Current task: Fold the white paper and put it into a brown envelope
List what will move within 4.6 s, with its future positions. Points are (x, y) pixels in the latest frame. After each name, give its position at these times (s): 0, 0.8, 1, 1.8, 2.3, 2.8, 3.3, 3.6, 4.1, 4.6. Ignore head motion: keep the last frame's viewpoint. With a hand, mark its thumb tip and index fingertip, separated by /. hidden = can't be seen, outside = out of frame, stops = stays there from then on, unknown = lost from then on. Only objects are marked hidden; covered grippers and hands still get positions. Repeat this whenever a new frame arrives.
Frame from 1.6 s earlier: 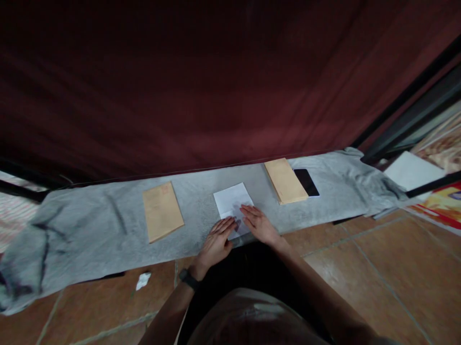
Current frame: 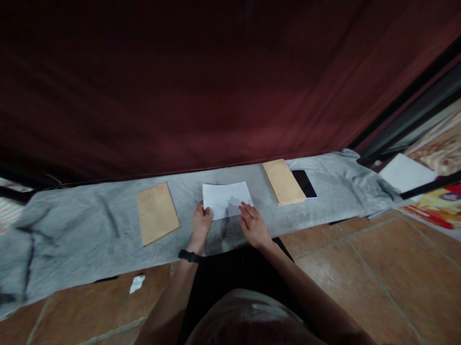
white sheet of paper: (227, 199) (229, 204) (229, 203) (229, 204) (228, 204) (228, 204) (235, 182) (229, 205) (230, 214) (229, 206)
left hand: (208, 209)/(210, 208) (236, 214)/(233, 199) (231, 215)/(229, 201) (226, 215)/(225, 203) (211, 215)/(207, 203) (224, 221)/(220, 206) (213, 213)/(207, 201) (197, 212)/(199, 202) (221, 238)/(224, 224) (214, 214)/(210, 204)
right hand: (242, 219)/(238, 207) (234, 216)/(231, 202) (236, 214)/(235, 201) (228, 204)/(227, 194) (245, 204)/(248, 193) (249, 208)/(252, 204) (255, 185)/(251, 184) (242, 225)/(237, 224) (252, 223)/(244, 218) (246, 206)/(246, 196)

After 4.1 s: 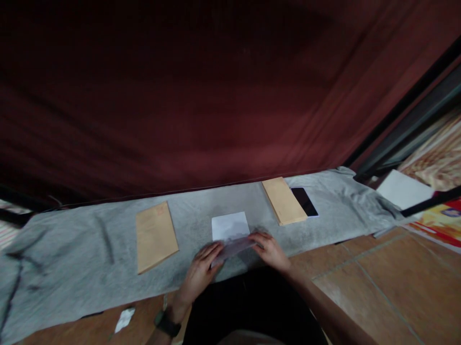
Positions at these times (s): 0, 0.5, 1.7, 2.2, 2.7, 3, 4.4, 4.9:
white sheet of paper: (231, 236) (230, 226) (230, 225) (229, 227) (230, 223) (229, 226) (230, 228) (239, 213)
left hand: (222, 263)/(225, 247) (214, 236)/(211, 225) (231, 235)/(226, 221) (224, 238)/(220, 224) (234, 232)/(231, 218) (242, 230)/(236, 215) unknown
right hand: (254, 245)/(245, 240) (247, 226)/(247, 215) (239, 235)/(237, 221) (245, 231)/(244, 217) (236, 233)/(233, 219) (237, 233)/(233, 218) (234, 247)/(234, 231) (244, 224)/(235, 220)

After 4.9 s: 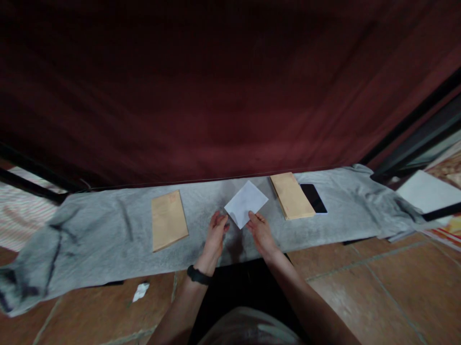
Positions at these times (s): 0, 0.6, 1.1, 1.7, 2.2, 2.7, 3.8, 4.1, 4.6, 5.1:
white sheet of paper: (246, 204) (237, 216) stops
left hand: (226, 215)/(222, 210) (222, 220)/(222, 207) (244, 233)/(238, 216) (231, 233)/(228, 218) (244, 221)/(240, 209) (237, 224)/(229, 209) (234, 224)/(227, 210) (228, 225)/(223, 211) (241, 229)/(237, 214) (230, 230)/(225, 216)
right hand: (250, 215)/(241, 210) (245, 224)/(244, 213) (247, 227)/(245, 214) (234, 222)/(232, 211) (245, 220)/(242, 208) (244, 220)/(243, 208) (247, 218)/(249, 206) (250, 220)/(252, 207) stops

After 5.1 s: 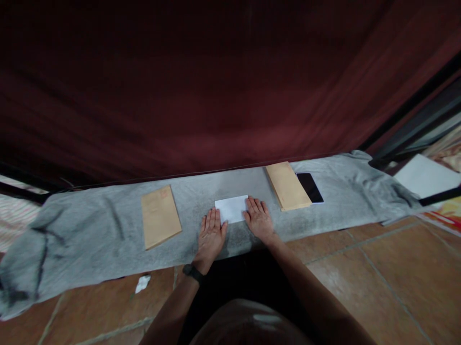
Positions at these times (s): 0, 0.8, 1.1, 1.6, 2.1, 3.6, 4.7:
left hand: (225, 224)/(219, 210) (232, 229)/(232, 213) (230, 232)/(231, 216) (235, 223)/(232, 209) (235, 219)/(235, 205) (219, 212)/(219, 211) (216, 215)/(212, 214)
right hand: (245, 213)/(247, 200) (243, 218)/(242, 205) (239, 233)/(240, 217) (249, 231)/(249, 216) (235, 214)/(232, 204) (247, 212)/(248, 200) (247, 209)/(244, 207)

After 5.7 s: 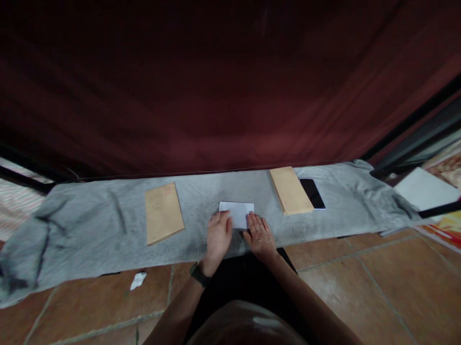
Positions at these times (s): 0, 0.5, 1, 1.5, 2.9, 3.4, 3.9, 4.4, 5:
left hand: (231, 221)/(232, 213) (239, 221)/(235, 206) (228, 223)/(223, 208) (229, 223)/(223, 209) (225, 228)/(229, 212) (239, 235)/(241, 219) (231, 232)/(230, 216) (247, 223)/(245, 208) (225, 229)/(222, 214)
right hand: (245, 233)/(248, 217) (246, 233)/(247, 217) (247, 233)/(248, 217) (247, 231)/(249, 217) (252, 223)/(245, 222) (242, 232)/(240, 218) (251, 232)/(253, 216) (252, 232)/(252, 217) (256, 225)/(254, 215)

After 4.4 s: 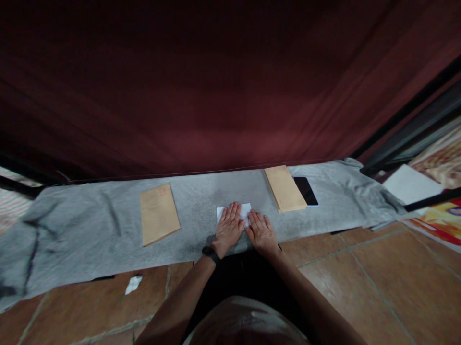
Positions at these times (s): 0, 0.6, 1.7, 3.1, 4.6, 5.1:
white sheet of paper: (234, 217) (234, 218) (233, 219) (234, 214) (244, 218) (243, 218)
left hand: (243, 221)/(240, 207) (222, 228)/(218, 213) (222, 222)/(220, 221) (237, 229)/(234, 223) (251, 246)/(253, 228) (244, 255)/(247, 235)
right hand: (248, 230)/(248, 216) (251, 223)/(250, 214) (248, 223)/(248, 222) (248, 224)/(247, 225) (258, 216)/(260, 214) (258, 216)/(261, 217)

